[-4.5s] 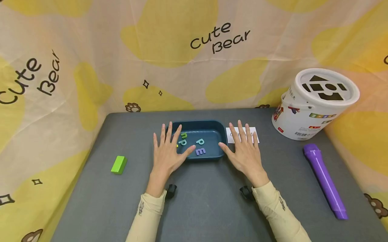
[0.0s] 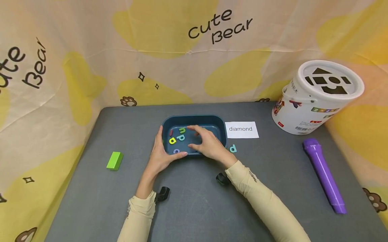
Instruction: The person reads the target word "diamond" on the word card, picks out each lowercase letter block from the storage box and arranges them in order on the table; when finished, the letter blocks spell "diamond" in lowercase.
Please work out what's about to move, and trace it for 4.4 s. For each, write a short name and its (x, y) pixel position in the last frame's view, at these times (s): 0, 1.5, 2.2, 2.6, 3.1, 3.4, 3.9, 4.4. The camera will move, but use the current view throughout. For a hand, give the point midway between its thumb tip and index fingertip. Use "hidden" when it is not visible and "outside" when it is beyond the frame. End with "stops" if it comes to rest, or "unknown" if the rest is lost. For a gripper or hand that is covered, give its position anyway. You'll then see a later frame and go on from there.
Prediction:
red letter i: (171, 132) (186, 139) (210, 130) (235, 131) (239, 145) (238, 148) stops
right hand: (186, 137) (184, 141) (208, 132) (232, 133) (237, 145) (236, 147) (231, 136) (198, 139)

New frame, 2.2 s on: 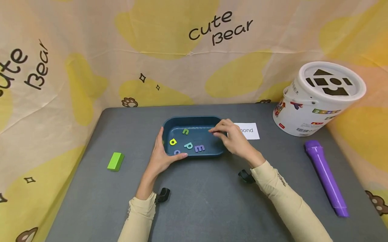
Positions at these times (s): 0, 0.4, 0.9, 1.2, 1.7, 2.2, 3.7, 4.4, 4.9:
red letter i: (210, 131) (235, 133) (240, 146) (239, 149) stops
yellow letter a: (173, 142) (173, 142) (173, 142) (173, 142) (173, 142) (173, 142) (177, 146) (198, 137) (243, 135)
right hand: (209, 133) (232, 134) (237, 146) (237, 149) (231, 137) (198, 140) (173, 147) (195, 137) (239, 136)

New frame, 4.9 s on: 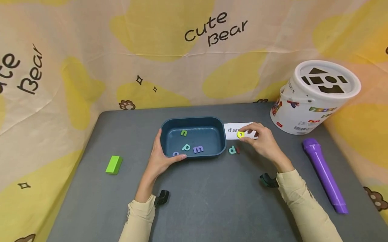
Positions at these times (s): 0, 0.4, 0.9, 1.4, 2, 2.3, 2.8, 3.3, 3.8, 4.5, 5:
yellow letter a: (241, 134) (244, 146) stops
purple letter m: (198, 149) (198, 149) (198, 149) (198, 149) (198, 149) (197, 149) (197, 144) (208, 138) (248, 136) (255, 148) (254, 149)
right hand: (237, 136) (241, 148) (237, 146) (206, 144) (194, 147) (194, 149) (194, 145) (206, 140) (245, 137) (252, 150) (245, 146)

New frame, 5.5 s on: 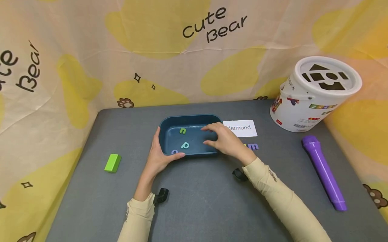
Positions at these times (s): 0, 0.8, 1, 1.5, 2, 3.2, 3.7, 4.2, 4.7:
purple letter o: (175, 152) (175, 152) (175, 152) (175, 148) (199, 133) (265, 141) (263, 145) stops
right hand: (201, 138) (173, 152) (174, 153) (172, 149) (195, 133) (261, 143) (259, 146) (225, 130) (184, 134)

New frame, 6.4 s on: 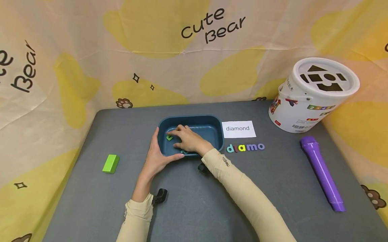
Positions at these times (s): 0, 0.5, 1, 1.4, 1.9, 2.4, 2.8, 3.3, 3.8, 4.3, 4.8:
green letter n: (170, 138) (179, 143) (193, 145) (228, 128) (268, 142) (269, 146) stops
teal letter d: (184, 152) (184, 152) (184, 152) (184, 152) (184, 152) (184, 152) (184, 152) (184, 152) (188, 154) (193, 143) (252, 128)
right hand: (168, 140) (174, 144) (188, 142) (223, 128) (265, 139) (267, 143) (249, 131) (194, 141) (184, 153) (188, 144) (244, 126)

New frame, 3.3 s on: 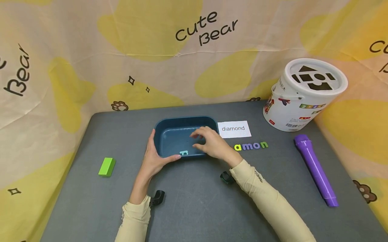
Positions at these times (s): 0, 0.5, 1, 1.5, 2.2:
teal letter d: (184, 153) (184, 153) (189, 142) (244, 126) (271, 142)
right hand: (190, 142) (180, 154) (184, 145) (239, 126) (269, 139)

